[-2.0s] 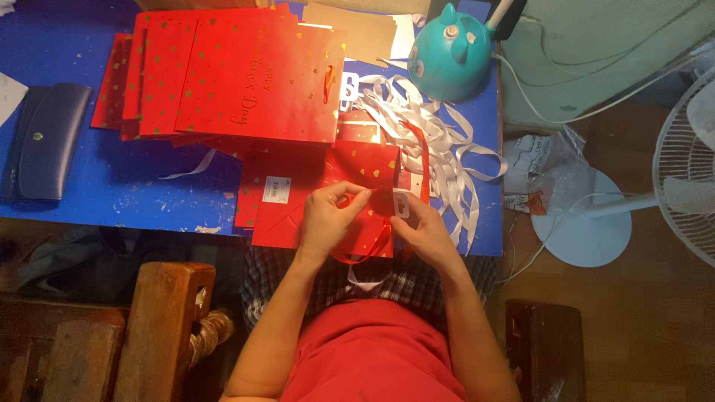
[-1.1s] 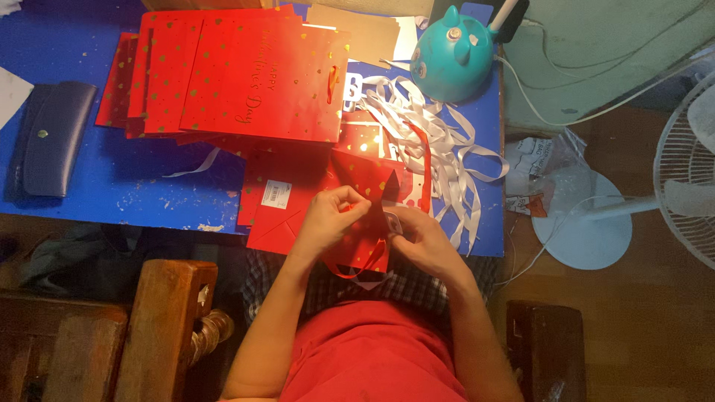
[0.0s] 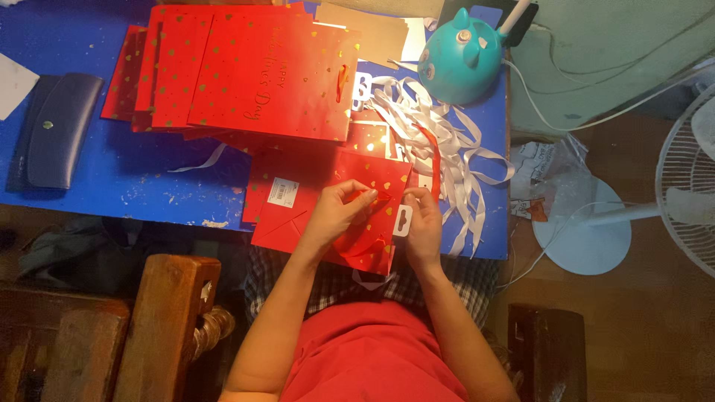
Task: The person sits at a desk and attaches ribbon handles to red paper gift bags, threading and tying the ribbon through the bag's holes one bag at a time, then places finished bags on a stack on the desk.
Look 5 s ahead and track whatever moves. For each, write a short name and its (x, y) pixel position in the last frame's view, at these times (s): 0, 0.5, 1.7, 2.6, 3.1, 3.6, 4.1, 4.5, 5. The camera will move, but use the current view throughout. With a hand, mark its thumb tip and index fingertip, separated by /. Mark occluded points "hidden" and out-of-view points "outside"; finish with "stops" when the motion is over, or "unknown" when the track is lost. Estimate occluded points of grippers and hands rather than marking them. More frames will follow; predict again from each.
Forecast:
left hand: (373, 192)/(373, 198) (370, 190)/(372, 201) (378, 207)/(378, 215) (380, 207)/(380, 214) (380, 208)/(381, 212) (380, 208)/(379, 212) (381, 210)/(381, 212) (378, 206)/(377, 216) (375, 206)/(375, 217)
right hand: (408, 193)/(400, 192) (416, 192)/(413, 190) (396, 208)/(397, 197) (405, 195)/(404, 191) (401, 199)/(404, 191) (407, 195)/(404, 190) (411, 193)/(407, 195) (400, 205)/(402, 194) (394, 207)/(401, 197)

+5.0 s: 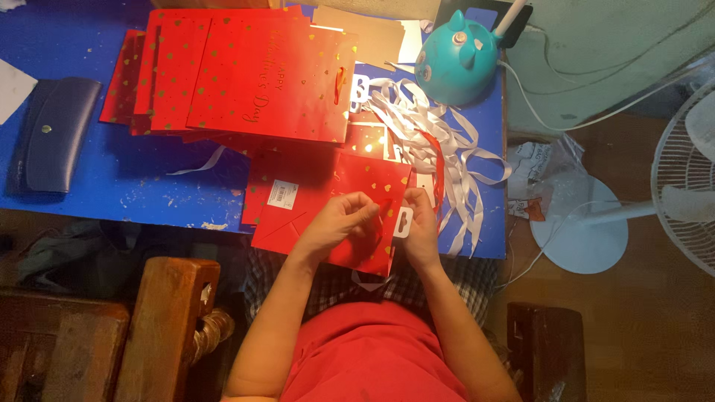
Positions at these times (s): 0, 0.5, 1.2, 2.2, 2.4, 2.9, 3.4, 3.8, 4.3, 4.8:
red gift bag with gold hearts: (331, 211) (330, 211) (332, 210) (329, 220) (335, 220) (341, 230) (356, 248) (346, 266) (322, 205) (321, 213)
red ribbon handle: (371, 230) (378, 203) (408, 199) (381, 204) (404, 202) hidden hidden hidden hidden hidden
left hand: (373, 207)/(373, 218) (372, 204)/(371, 206) (402, 247)/(379, 199) (352, 236)/(345, 198) (351, 242)/(345, 194) (346, 287)/(346, 249) (324, 287)/(334, 238) (318, 286)/(340, 246) (251, 315)/(238, 319) (386, 243)/(361, 209)
right hand: (392, 208)/(399, 198) (390, 208)/(387, 195) (430, 195)/(426, 190) (393, 219)/(388, 207) (435, 208)/(428, 195) (373, 279)/(371, 266) (386, 292)/(381, 276) (393, 276)/(460, 217) (415, 234)/(411, 226) (381, 252)/(380, 226)

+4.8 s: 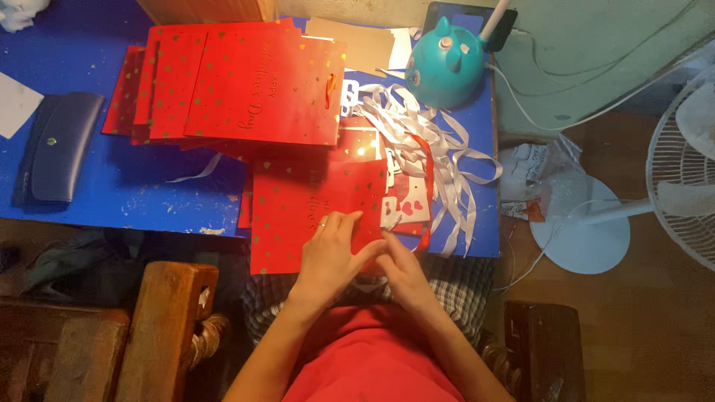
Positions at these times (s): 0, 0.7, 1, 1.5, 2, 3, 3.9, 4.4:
red gift bag with gold hearts: (318, 217) (318, 203) stops
red ribbon handle: (430, 170) (429, 175) (430, 175) (411, 192) (438, 184) (437, 177) (422, 178) (423, 180)
left hand: (382, 244)/(357, 212) (379, 227)/(368, 207) (384, 228)/(369, 208) (373, 222)/(365, 200) (372, 227)/(366, 213) (360, 228)/(361, 220) (363, 227)/(364, 225) (364, 228)/(368, 225)
right hand: (379, 255)/(377, 229) (429, 226)/(437, 220) (427, 221)/(437, 220) (418, 207)/(415, 196) (443, 224)/(435, 212) (417, 223)/(422, 220) (375, 233)/(377, 229) (379, 232)/(376, 221)

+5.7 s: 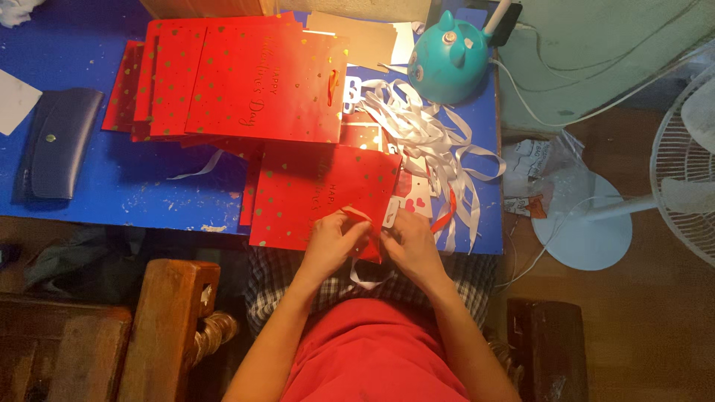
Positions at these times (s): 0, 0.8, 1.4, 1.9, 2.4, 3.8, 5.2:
red ribbon handle: (446, 213) (342, 204) (353, 199) (355, 197) (351, 200) (348, 210) (343, 207)
left hand: (364, 224)/(364, 226) (354, 208)/(352, 216) (365, 228)/(364, 227) (373, 224)/(365, 223) (371, 221)/(356, 225) (366, 218)/(366, 217) (357, 208)/(358, 208)

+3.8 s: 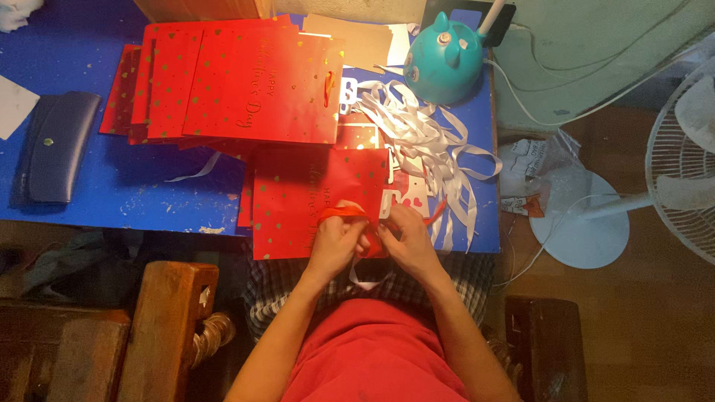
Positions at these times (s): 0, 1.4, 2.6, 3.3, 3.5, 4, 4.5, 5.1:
red gift bag with gold hearts: (321, 203) (320, 203) (321, 203) (322, 204) (322, 204) (324, 210) (326, 223) (327, 225)
red ribbon handle: (346, 211) (341, 207) (333, 209) (314, 207) (285, 209) (368, 225) (371, 239) (371, 234)
left hand: (364, 219)/(364, 217) (355, 209)/(356, 209) (359, 214)/(362, 213) (322, 207)/(327, 202) (300, 209)/(304, 201) (362, 216)/(369, 220) (371, 211)/(368, 215) (368, 218)/(364, 229)
right hand: (379, 227)/(376, 214) (381, 230)/(378, 221) (399, 216)/(391, 219) (389, 212)/(400, 227) (388, 215)/(395, 225) (389, 219)/(391, 203) (390, 228)/(387, 196) (392, 238)/(382, 214)

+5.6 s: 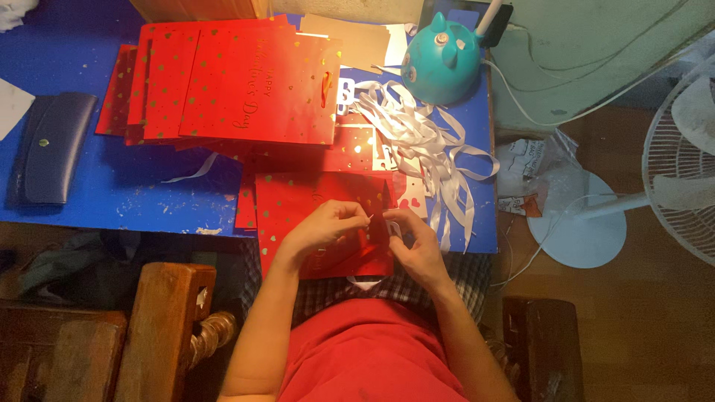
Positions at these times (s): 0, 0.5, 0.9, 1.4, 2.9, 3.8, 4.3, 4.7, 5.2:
red ribbon handle: (364, 240) (364, 244) (364, 243) (361, 254) (356, 256) (363, 221) stops
left hand: (366, 221)/(365, 230) (368, 221)/(368, 229) (372, 210)/(365, 222) (376, 208)/(365, 213) (371, 203)/(368, 221) (338, 188)/(349, 204) (340, 188)/(351, 203) (348, 195)/(355, 212) (356, 202)/(364, 217)
right hand: (392, 239)/(384, 217) (392, 239)/(383, 218) (399, 231)/(384, 219) (384, 214)/(382, 198) (384, 217)/(383, 204) (404, 204)/(400, 199) (383, 225)/(385, 204) (381, 219)/(381, 206) (395, 205)/(390, 197)

